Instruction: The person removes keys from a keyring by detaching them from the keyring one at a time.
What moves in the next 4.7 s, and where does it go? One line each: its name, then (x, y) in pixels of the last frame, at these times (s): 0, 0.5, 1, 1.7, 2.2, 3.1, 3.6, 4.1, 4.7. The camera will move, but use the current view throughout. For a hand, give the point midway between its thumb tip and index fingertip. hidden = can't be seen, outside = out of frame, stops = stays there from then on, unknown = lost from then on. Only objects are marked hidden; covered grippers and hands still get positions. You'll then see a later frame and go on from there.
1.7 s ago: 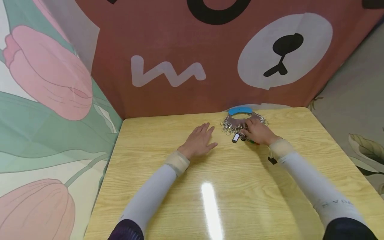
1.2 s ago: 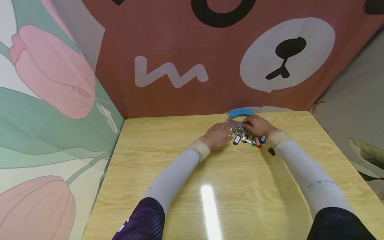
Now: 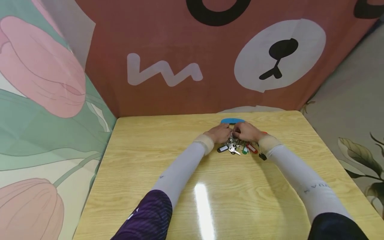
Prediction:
metal keyring holder with blue handle, keys and tags: (235, 135) (222, 140) (204, 150) (194, 162) (194, 159) stops
black key tag with white label: (223, 149) (212, 154) (196, 169) (183, 184) (183, 182) (183, 182) (182, 182) (182, 177) (186, 174)
left hand: (233, 133) (218, 137) (201, 150) (189, 163) (189, 159) (188, 163) (187, 172) (187, 170) (187, 166)
right hand: (235, 133) (222, 139) (204, 151) (193, 163) (192, 159) (192, 175) (193, 178) (193, 175) (193, 169)

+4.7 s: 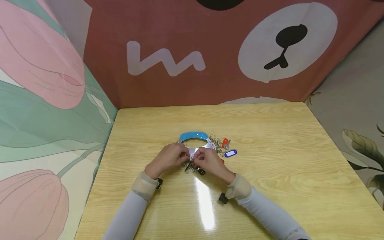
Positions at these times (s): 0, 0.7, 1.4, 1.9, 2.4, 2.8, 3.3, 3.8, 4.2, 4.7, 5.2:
black key tag with white label: (188, 167) (193, 162) hidden hidden hidden hidden hidden hidden hidden (195, 162) (196, 162)
left hand: (189, 159) (192, 153) (194, 151) (195, 152) (195, 152) (194, 152) (195, 153) (194, 153) (194, 154) (194, 155) (193, 152)

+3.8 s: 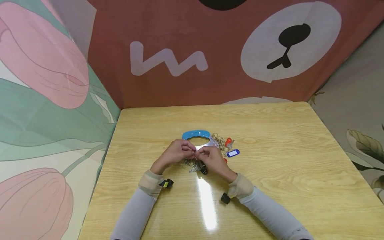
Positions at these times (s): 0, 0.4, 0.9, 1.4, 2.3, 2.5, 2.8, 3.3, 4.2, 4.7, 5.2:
black key tag with white label: hidden hidden (197, 161) (198, 161) (199, 162) (199, 162) hidden hidden hidden (206, 152) (206, 152)

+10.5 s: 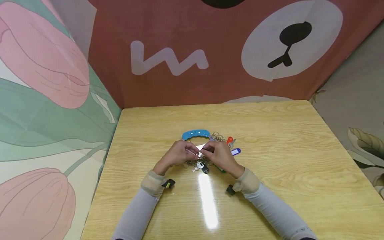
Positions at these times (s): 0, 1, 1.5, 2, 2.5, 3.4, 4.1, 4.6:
black key tag with white label: (209, 150) (277, 130) (315, 133) (317, 139) (317, 143) stops
right hand: (202, 152) (273, 131) (315, 130) (320, 137) (321, 137) (230, 149) (203, 167) (206, 168)

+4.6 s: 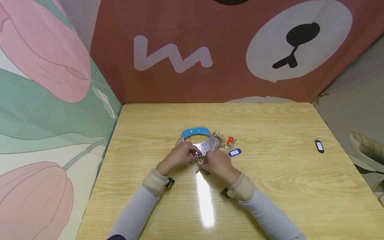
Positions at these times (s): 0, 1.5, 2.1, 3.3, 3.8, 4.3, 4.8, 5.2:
left hand: (201, 158) (201, 153) stops
right hand: (206, 168) (204, 155) (204, 155) (204, 155) (202, 154) stops

